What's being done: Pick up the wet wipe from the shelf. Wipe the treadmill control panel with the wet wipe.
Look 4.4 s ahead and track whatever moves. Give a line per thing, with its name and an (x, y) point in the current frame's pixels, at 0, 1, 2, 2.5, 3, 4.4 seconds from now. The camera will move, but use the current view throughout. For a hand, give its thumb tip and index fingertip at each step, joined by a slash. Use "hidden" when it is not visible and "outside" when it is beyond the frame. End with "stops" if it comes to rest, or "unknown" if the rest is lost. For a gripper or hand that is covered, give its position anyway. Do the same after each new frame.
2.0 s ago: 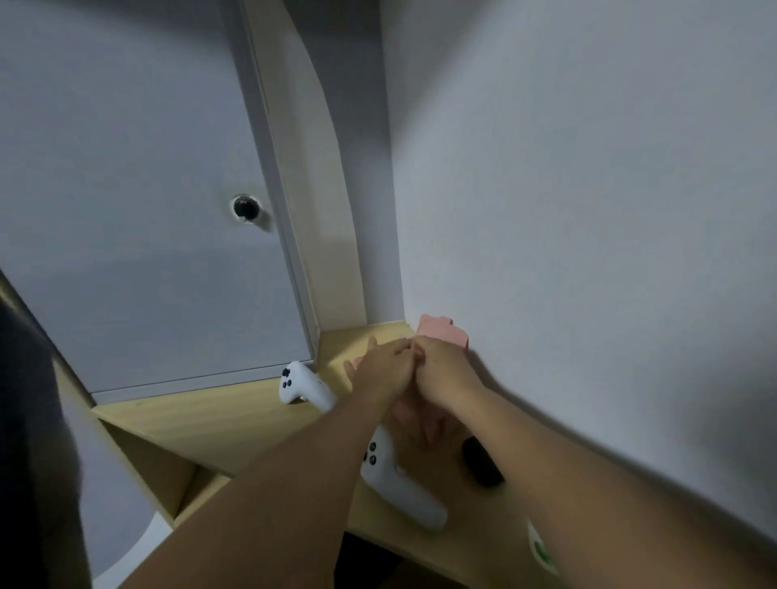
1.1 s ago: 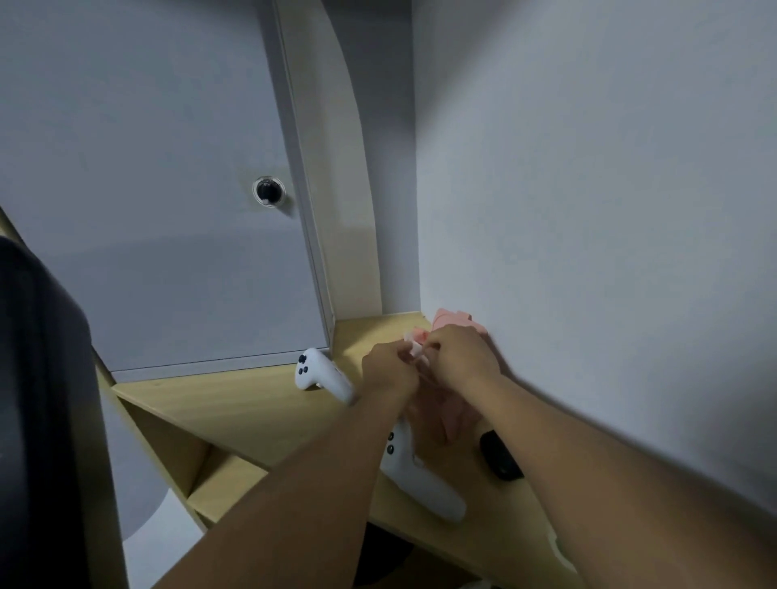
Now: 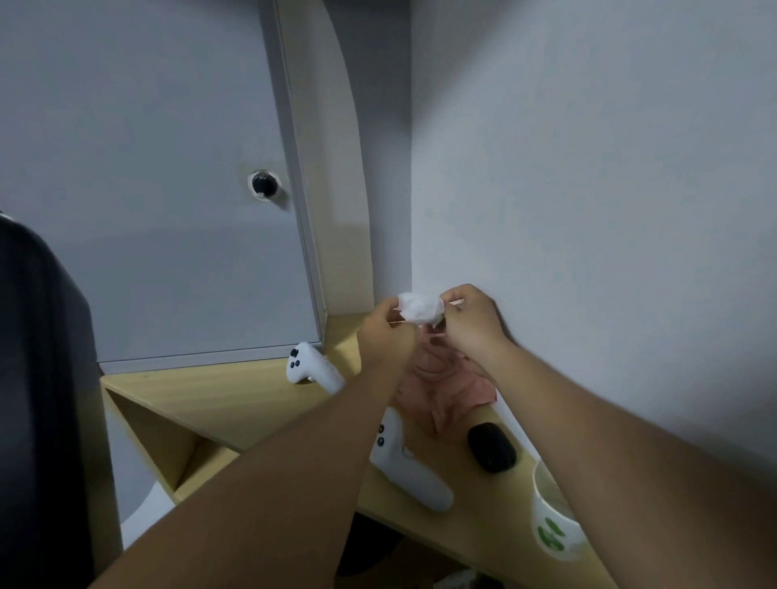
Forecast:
white wet wipe: (420, 308) outside hidden outside outside outside

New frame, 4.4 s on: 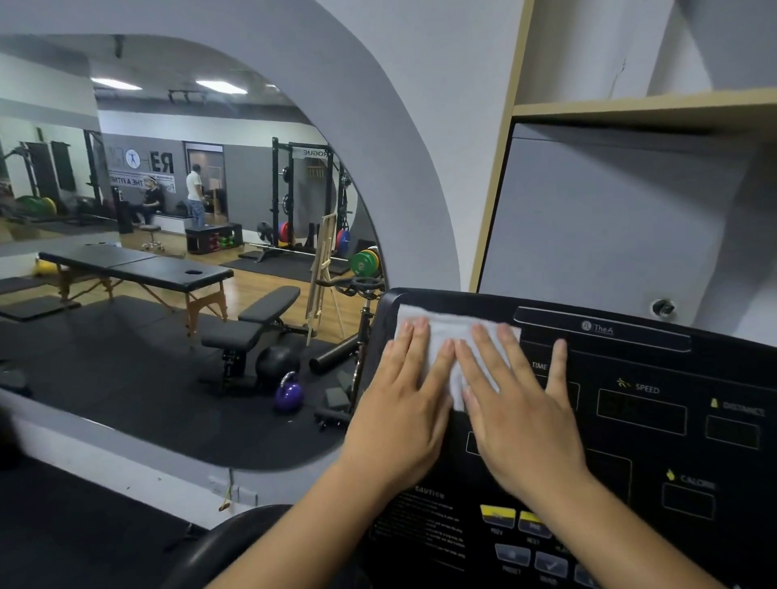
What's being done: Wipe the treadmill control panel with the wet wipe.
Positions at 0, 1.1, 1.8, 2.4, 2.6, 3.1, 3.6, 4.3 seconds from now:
white wet wipe: (452, 352) (426, 372) (443, 387) (441, 343) (432, 352) (421, 327) (408, 308) (411, 302)
left hand: (446, 389)/(444, 334) (423, 405)/(416, 351) (446, 349)/(437, 327) (413, 331)/(413, 309) (434, 392)/(436, 348) (434, 374)/(422, 318) (421, 342)/(406, 290) (428, 339)/(413, 290)
right hand: (469, 392)/(466, 345) (453, 405)/(442, 353) (471, 378)/(469, 364) (470, 320)/(475, 312) (475, 362)/(461, 336) (438, 380)/(441, 324) (421, 349)/(419, 294) (433, 345)/(435, 294)

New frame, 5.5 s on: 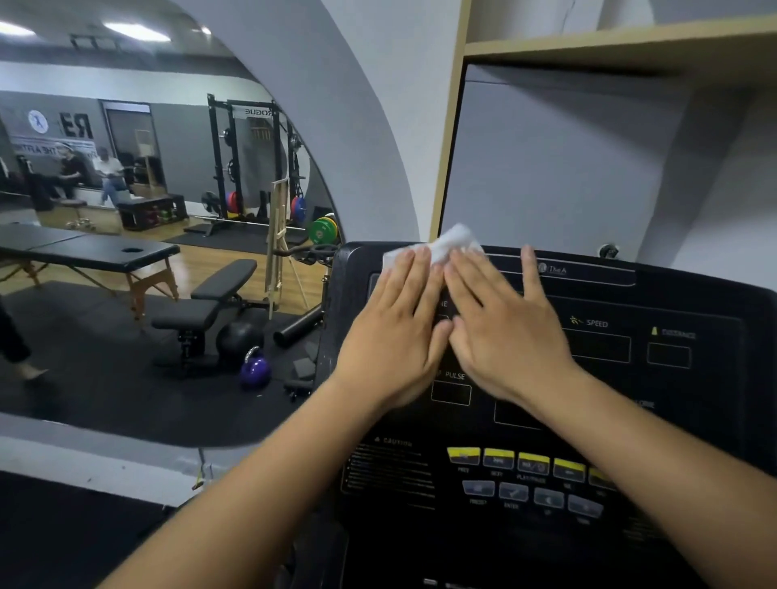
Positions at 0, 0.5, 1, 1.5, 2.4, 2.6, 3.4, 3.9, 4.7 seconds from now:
white wet wipe: (437, 256) (439, 284) (436, 316) (447, 318) (523, 282) (540, 299) (644, 284) (717, 302) (725, 359)
left hand: (447, 319)/(431, 263) (444, 352)/(440, 291) (435, 379)/(428, 316) (454, 379)/(435, 318) (526, 341)/(516, 283) (543, 362)/(532, 300) (650, 346)/(641, 282) (711, 364)/(712, 293) (727, 424)/(716, 352)
right hand: (451, 318)/(454, 268) (450, 346)/(448, 291) (453, 374)/(449, 319) (461, 384)/(458, 328) (528, 345)/(532, 293) (549, 360)/(550, 308) (647, 337)/(648, 287) (715, 356)/(722, 304) (724, 412)/(726, 359)

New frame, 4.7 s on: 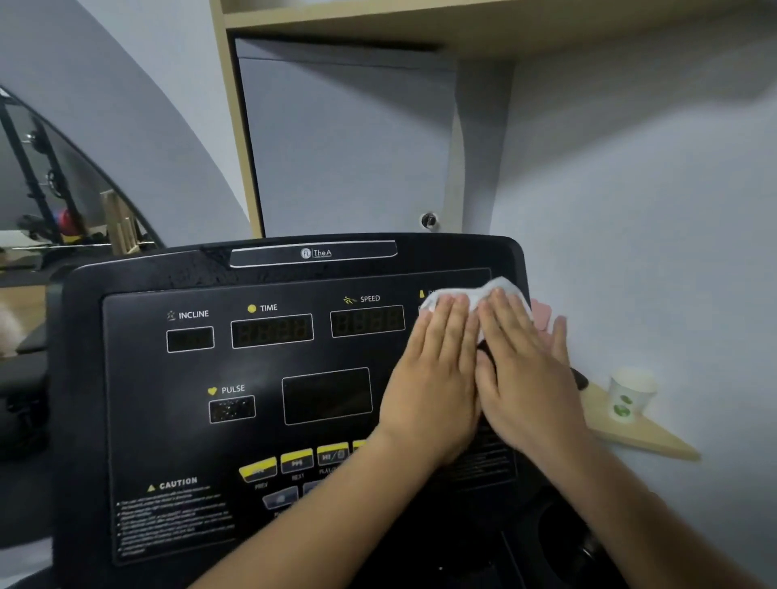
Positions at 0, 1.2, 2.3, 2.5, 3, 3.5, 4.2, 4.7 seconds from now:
white wet wipe: (476, 306) (298, 309) (131, 397) (112, 327) (147, 333) (199, 339) (298, 368) (357, 351)
left hand: (479, 365)/(466, 302) (304, 378)/(281, 324) (144, 487)/(119, 417) (131, 394)/(96, 323) (161, 400)/(137, 334) (215, 406)/(185, 344) (311, 439)/(290, 374) (368, 417)/(349, 356)
right hand: (482, 353)/(485, 305) (309, 365)/(317, 305) (140, 476)/(145, 406) (123, 386)/(128, 322) (158, 397)/(170, 330) (216, 410)/(221, 345) (315, 443)/(316, 377) (375, 418)/(375, 358)

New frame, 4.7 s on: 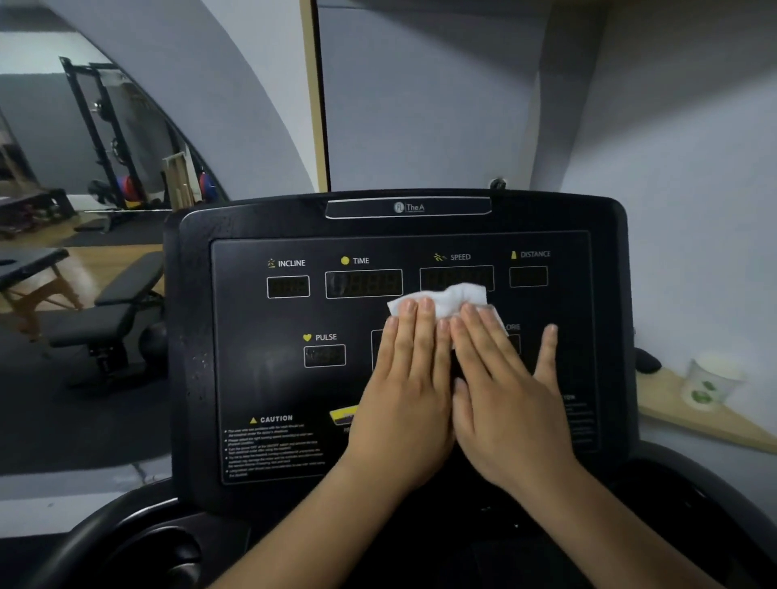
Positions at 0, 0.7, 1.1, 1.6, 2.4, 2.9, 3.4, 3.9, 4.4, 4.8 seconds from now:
white wet wipe: (444, 310) (541, 276) (582, 263) (601, 252) (588, 299) (536, 290) (449, 276) (351, 282) (266, 297) (222, 310)
left hand: (455, 374)/(436, 314) (546, 338)/(529, 274) (587, 321)/(575, 255) (614, 309)/(599, 242) (599, 375)/(570, 303) (546, 354)/(520, 291) (448, 346)/(430, 284) (358, 362)/(335, 295) (280, 386)/(251, 319) (220, 364)/(217, 324)
right hand: (461, 377)/(459, 319) (550, 341)/(550, 286) (593, 326)/(590, 271) (616, 307)/(604, 258) (600, 355)/(592, 306) (553, 346)/(547, 293) (459, 337)/(460, 283) (363, 353)/(365, 290) (280, 367)/(278, 300) (246, 377)/(245, 312)

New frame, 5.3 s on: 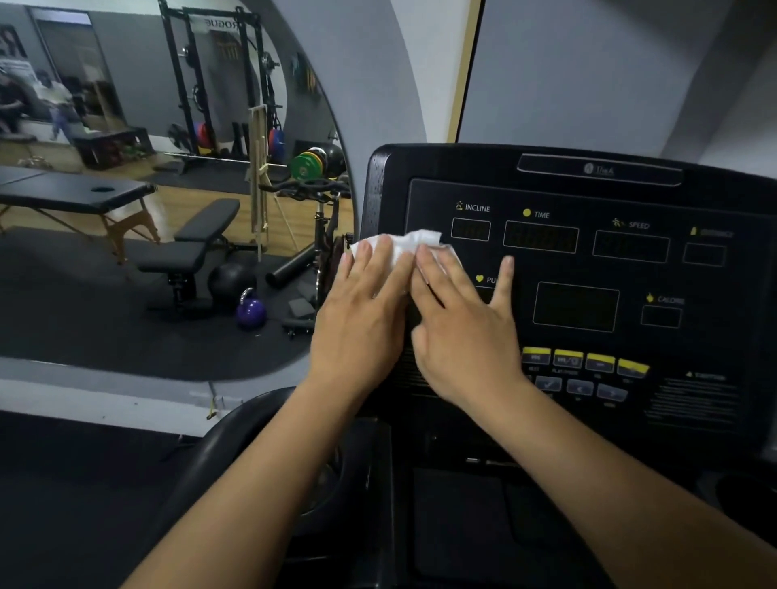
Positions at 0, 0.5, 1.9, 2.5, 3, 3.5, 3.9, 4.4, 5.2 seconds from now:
white wet wipe: (406, 256) (410, 262) (542, 300) (624, 278) (699, 290) (759, 292) (750, 380) (718, 365) (532, 362)
left hand: (393, 295)/(397, 257) (412, 313)/(403, 269) (552, 355)/(534, 307) (631, 337)/(611, 288) (704, 349)/(684, 296) (759, 357)/(741, 304) (740, 449)/(733, 389) (705, 429)/(699, 374) (533, 420)/(516, 372)
right hand: (422, 319)/(416, 262) (425, 323)/(426, 268) (556, 367)/(551, 312) (638, 345)/(636, 292) (705, 356)/(704, 301) (766, 354)/(763, 299) (762, 447)/(762, 386) (718, 431)/(715, 370) (541, 435)/(538, 371)

